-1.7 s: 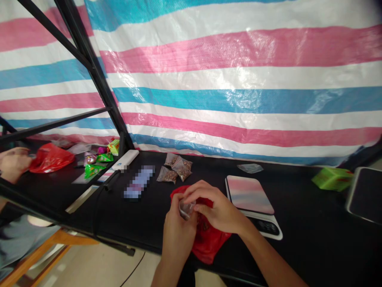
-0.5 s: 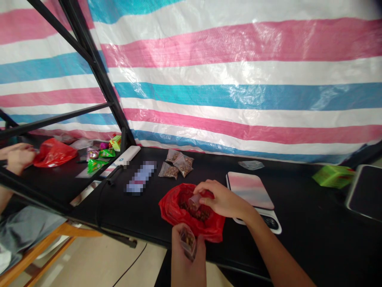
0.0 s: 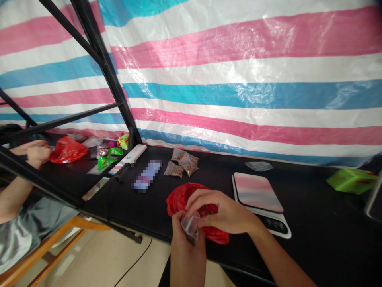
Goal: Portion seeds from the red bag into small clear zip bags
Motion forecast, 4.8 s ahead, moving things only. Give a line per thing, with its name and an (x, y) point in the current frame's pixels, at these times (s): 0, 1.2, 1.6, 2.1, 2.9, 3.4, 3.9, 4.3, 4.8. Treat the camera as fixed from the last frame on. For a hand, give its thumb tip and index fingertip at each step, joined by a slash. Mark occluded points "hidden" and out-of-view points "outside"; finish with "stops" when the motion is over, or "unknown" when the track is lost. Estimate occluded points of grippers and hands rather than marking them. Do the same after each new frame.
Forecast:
small clear plastic cup: (191, 221) (199, 197) stops
small clear zip bag: (191, 232) (217, 164) (259, 182) (253, 190) (251, 188) (236, 168) (205, 166) stops
left hand: (200, 218)/(188, 212) (219, 172)/(225, 156) (208, 174)/(211, 171) (202, 166)/(200, 172) (201, 163)/(199, 170) (207, 168)/(207, 171) (205, 161)/(210, 160) (206, 164)/(210, 164) (206, 162)/(209, 166)
right hand: (197, 230)/(188, 219) (219, 171)/(218, 171) (258, 165)/(254, 164) (266, 161)/(257, 160) (244, 185)/(248, 169) (235, 167)/(238, 156) (214, 163)/(213, 158) (217, 165)/(215, 167) (218, 164)/(216, 167)

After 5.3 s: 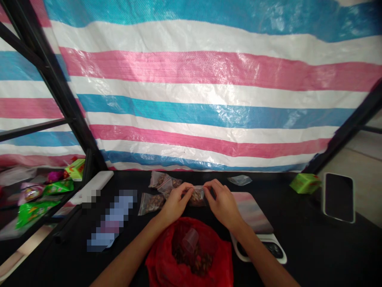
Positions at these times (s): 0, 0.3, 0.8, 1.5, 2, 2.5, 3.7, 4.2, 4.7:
small clear plastic cup: (190, 240) (190, 240) (190, 240) (190, 240) (190, 240) (190, 240) (210, 249) (205, 249) (196, 255)
small clear zip bag: (198, 196) (198, 197) (197, 199) (188, 195) stops
small clear zip bag: (240, 180) (240, 180) (240, 180) (239, 179) (216, 176) (182, 188) hidden hidden outside
left hand: (193, 189)/(196, 191) (195, 190)/(197, 191) (197, 192)/(197, 195) (176, 182)/(179, 174) (188, 189)/(190, 179) (187, 189)/(187, 179) unknown
right hand: (206, 188)/(204, 191) (204, 191)/(203, 194) (201, 195)/(200, 196) (234, 180)/(233, 183) (222, 181)/(216, 175) (201, 223)/(193, 214) (222, 255)/(207, 258) (212, 265)/(197, 252) (210, 260)/(190, 266)

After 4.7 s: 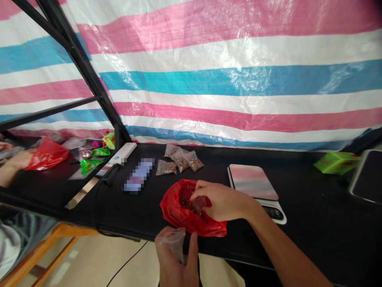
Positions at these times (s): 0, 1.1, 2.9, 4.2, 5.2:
small clear plastic cup: (199, 204) (195, 206) (194, 193) (198, 171) (219, 200)
small clear zip bag: (175, 244) hidden (148, 232) (193, 171) (180, 186)
right hand: (210, 208)/(193, 208) (200, 213)/(186, 204) (202, 196)/(190, 191) (201, 174)/(192, 166) (211, 199)/(215, 197)

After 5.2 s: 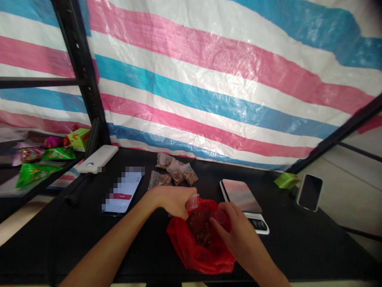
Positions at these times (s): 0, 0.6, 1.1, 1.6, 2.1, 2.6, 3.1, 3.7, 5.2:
red plastic bag of seeds: (200, 238) (205, 211) (205, 214) (207, 220) (209, 220) (210, 219) (204, 208) (203, 215) (208, 216)
small clear plastic cup: (221, 217) (226, 200) (216, 211) (212, 212) (217, 200) (199, 179) (213, 195) (208, 195) (204, 186)
small clear zip bag: (192, 204) (190, 184) (194, 187) (197, 188) (197, 186) (193, 183) (189, 178) (195, 188) (196, 190)
left hand: (186, 218)/(190, 209) (190, 189)/(190, 185) (198, 199)/(200, 193) (200, 203)/(202, 195) (205, 193)/(203, 190) (207, 187)/(205, 182) (195, 180)/(192, 183) (195, 195)/(197, 190) (206, 192)/(205, 187)
right hand: (215, 216)/(218, 213) (224, 204)/(220, 193) (224, 218)/(216, 209) (214, 220)/(212, 205) (220, 208)/(218, 197) (203, 185)/(197, 174) (218, 195)/(213, 191) (214, 198)/(211, 194) (208, 190)/(200, 176)

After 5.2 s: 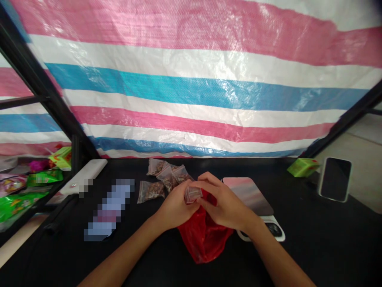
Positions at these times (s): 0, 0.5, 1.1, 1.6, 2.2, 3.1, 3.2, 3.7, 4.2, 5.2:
red plastic bag of seeds: (204, 229) (204, 229) (207, 219) (204, 219) (198, 218) (200, 214) (199, 214) (199, 217) (198, 217) (203, 228)
small clear plastic cup: (194, 194) (197, 188) (215, 204) (213, 208) (205, 218) (209, 202) (208, 202) (207, 211) (206, 213) (207, 188)
small clear zip bag: (189, 197) (187, 193) (196, 249) (185, 233) (173, 241) (171, 238) (171, 239) (180, 229) (175, 229) (197, 193)
left hand: (201, 198)/(199, 192) (198, 196)/(195, 198) (200, 236)/(194, 245) (192, 228)/(189, 234) (185, 225)/(179, 235) (182, 225)/(179, 232) (183, 223)/(179, 230) (196, 225)/(180, 213) (191, 225)/(178, 211) (206, 193)/(204, 189)
right hand: (201, 197)/(188, 183) (201, 192)/(196, 181) (224, 207)/(212, 202) (217, 213)/(213, 206) (211, 222)/(206, 215) (217, 205)/(205, 201) (216, 204)/(204, 201) (215, 216)/(204, 212) (212, 219)/(206, 213) (211, 191)/(203, 180)

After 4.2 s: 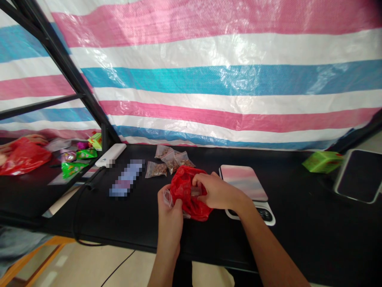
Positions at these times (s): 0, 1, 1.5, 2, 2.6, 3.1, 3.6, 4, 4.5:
red plastic bag of seeds: (190, 194) (193, 202) (193, 202) (188, 199) (186, 197) (189, 205) stops
small clear plastic cup: (196, 191) (197, 168) (194, 177) (197, 186) (193, 189) (190, 187) (195, 165) (202, 160) (190, 190)
small clear zip bag: (168, 199) (188, 173) (185, 180) (165, 177) (172, 203) (175, 214) (189, 168) (182, 163) (179, 164)
left hand: (182, 197)/(174, 186) (196, 173)/(195, 171) (196, 184)/(192, 182) (177, 169)/(172, 176) (179, 199)/(175, 203) (184, 204)/(179, 209) (200, 169)/(201, 165) (191, 161)/(190, 162) (183, 157)/(182, 156)
right hand: (203, 198)/(197, 191) (199, 171)/(193, 161) (188, 181)/(190, 172) (206, 187)/(197, 183) (196, 195)/(190, 188) (196, 190)/(187, 183) (201, 168)/(191, 156) (202, 164)/(202, 157) (186, 177)/(185, 164)

